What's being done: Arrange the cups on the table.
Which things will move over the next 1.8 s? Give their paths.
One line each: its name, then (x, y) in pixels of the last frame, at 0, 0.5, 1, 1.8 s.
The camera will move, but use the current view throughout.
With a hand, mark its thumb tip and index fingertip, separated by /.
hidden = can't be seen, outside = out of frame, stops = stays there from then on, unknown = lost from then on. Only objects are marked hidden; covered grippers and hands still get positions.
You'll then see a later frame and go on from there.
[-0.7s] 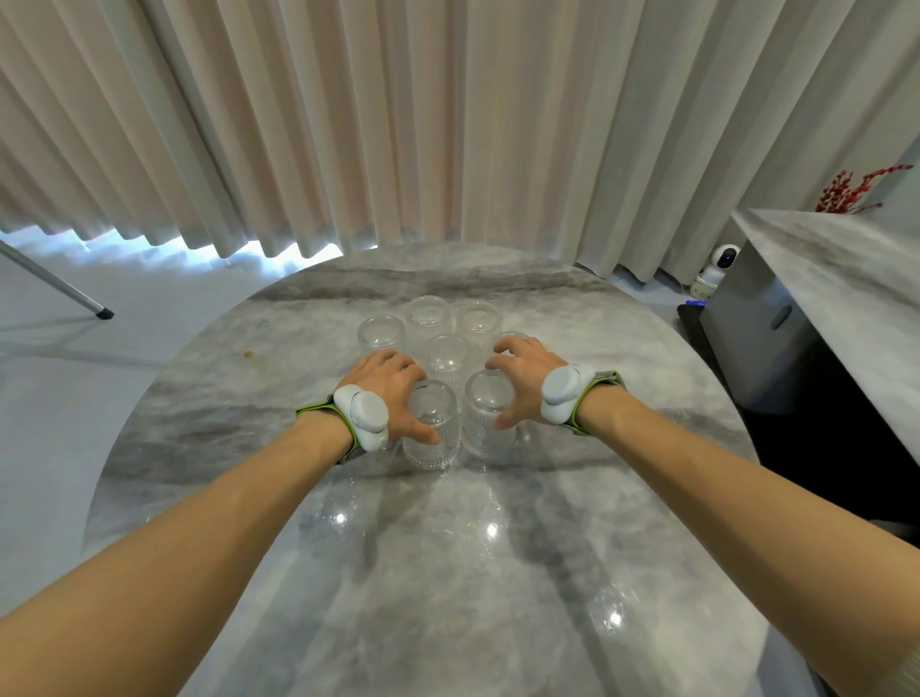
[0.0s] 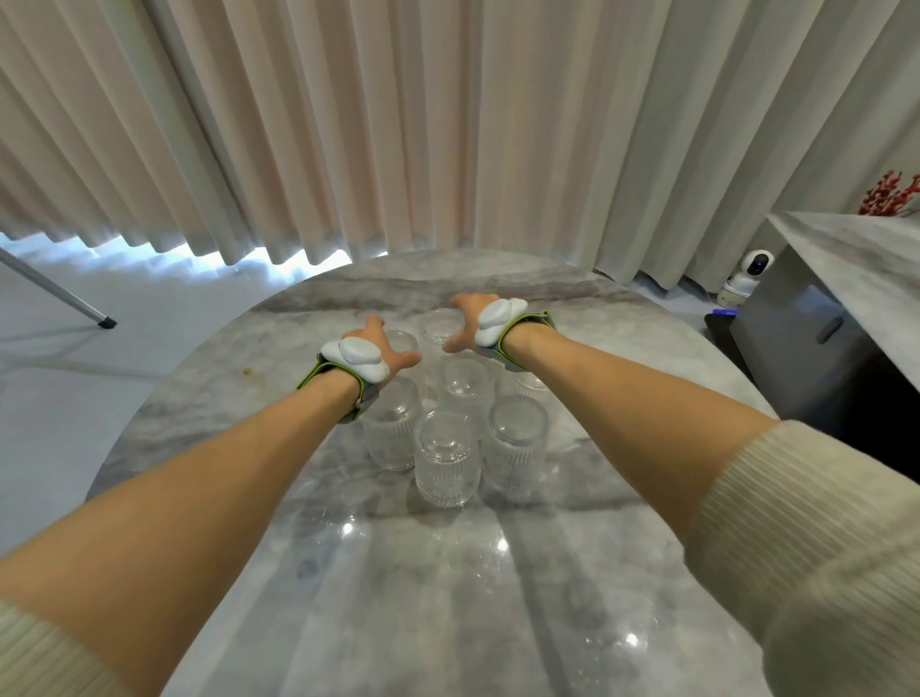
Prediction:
left hand: (420, 354)/(375, 320) (426, 370)/(381, 334) (424, 368)/(378, 329) (428, 401)/(393, 352)
right hand: (443, 341)/(457, 303) (439, 344)/(450, 298) (478, 329)/(480, 301) (456, 392)/(454, 340)

